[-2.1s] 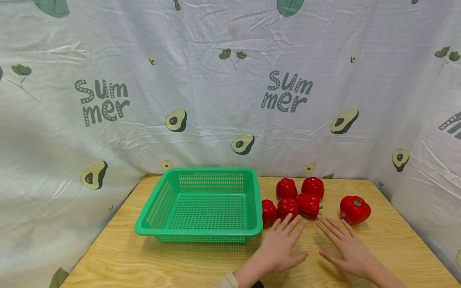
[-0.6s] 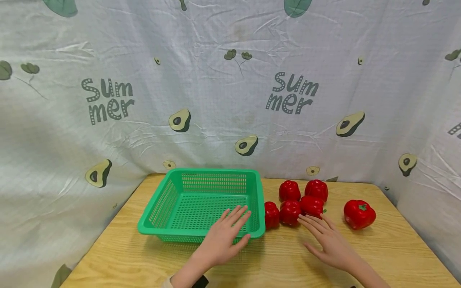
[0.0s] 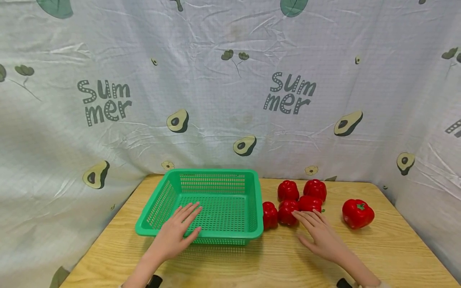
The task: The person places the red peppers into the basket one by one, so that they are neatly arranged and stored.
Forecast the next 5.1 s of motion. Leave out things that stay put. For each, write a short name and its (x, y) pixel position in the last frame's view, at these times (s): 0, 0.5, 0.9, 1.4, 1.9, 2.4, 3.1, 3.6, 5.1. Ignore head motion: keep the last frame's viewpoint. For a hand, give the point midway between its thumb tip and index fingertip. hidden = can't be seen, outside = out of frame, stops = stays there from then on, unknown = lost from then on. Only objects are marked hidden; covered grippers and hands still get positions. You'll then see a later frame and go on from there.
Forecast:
red bell pepper: (269, 215) (269, 215) (269, 215) (269, 215) (269, 215) (269, 213) (271, 217) (276, 215) (271, 196)
left hand: (199, 218) (173, 212) (168, 211) (163, 210) (163, 210) unknown
right hand: (291, 225) (277, 219) (269, 217) (266, 215) (261, 212) (262, 212) (265, 217) (272, 217) (265, 194)

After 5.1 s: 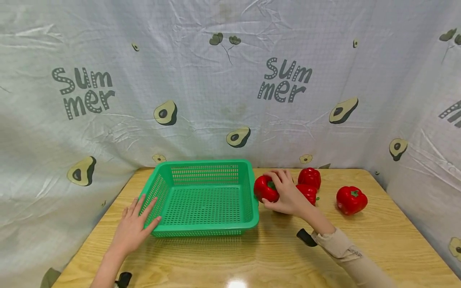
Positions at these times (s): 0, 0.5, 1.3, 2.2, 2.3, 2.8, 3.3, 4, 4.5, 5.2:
red bell pepper: (267, 189) (254, 179) (239, 174) (234, 181) stops
right hand: (260, 187) (245, 178) (230, 174) (225, 180) (225, 180) (226, 184) (227, 184) (226, 179) (233, 185) (250, 200)

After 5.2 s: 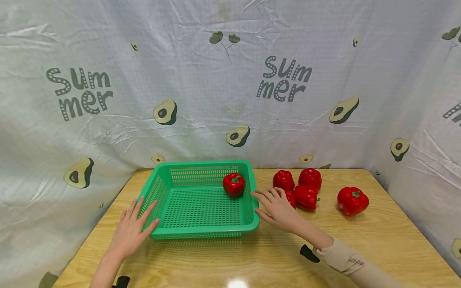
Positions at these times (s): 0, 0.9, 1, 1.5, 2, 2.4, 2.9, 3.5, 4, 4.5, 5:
red bell pepper: (287, 200) (287, 200) (287, 200) (287, 200) (287, 200) (287, 200) (283, 205) (285, 209) (285, 210) (282, 210) (278, 206)
right hand: (250, 202) (282, 205) (282, 205) (280, 205) (272, 207) (271, 205) (275, 206) (275, 209) (278, 210) (276, 210) (273, 208)

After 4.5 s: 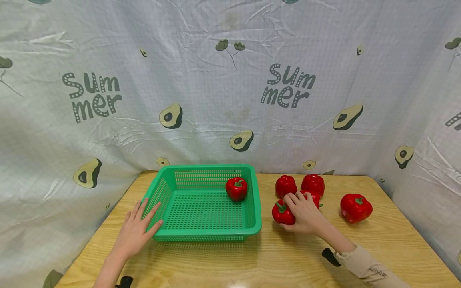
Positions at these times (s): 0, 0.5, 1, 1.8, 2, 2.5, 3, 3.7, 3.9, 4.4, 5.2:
red bell pepper: (284, 213) (281, 210) (274, 205) (264, 196) (259, 194) (248, 195) (245, 198) (241, 203) (240, 204) (239, 205) (237, 207)
right hand: (278, 214) (276, 211) (270, 207) (257, 194) (249, 192) (239, 194) (236, 197) (232, 203) (231, 204) (232, 205) (231, 208)

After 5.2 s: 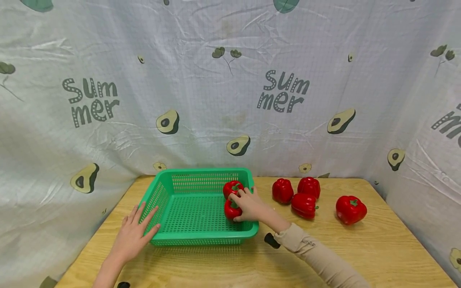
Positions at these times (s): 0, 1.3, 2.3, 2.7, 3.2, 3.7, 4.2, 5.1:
right hand: (229, 211) (226, 209) (243, 212) (253, 216) (272, 214) (290, 206) (298, 206) (302, 207)

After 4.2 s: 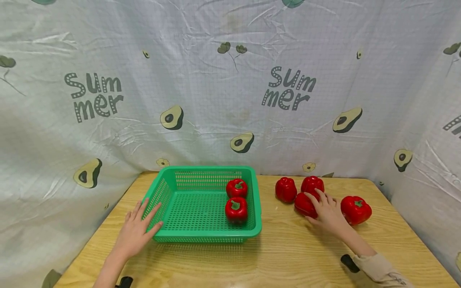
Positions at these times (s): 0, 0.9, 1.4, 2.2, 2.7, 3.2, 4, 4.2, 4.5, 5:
red bell pepper: (306, 205) (307, 205) (306, 207) (304, 213) (303, 214) (299, 212) (282, 205) (278, 204) (272, 202) (262, 198)
right hand: (302, 205) (305, 206) (305, 208) (303, 214) (299, 214) (292, 212) (275, 201) (271, 200) (265, 199) (254, 194)

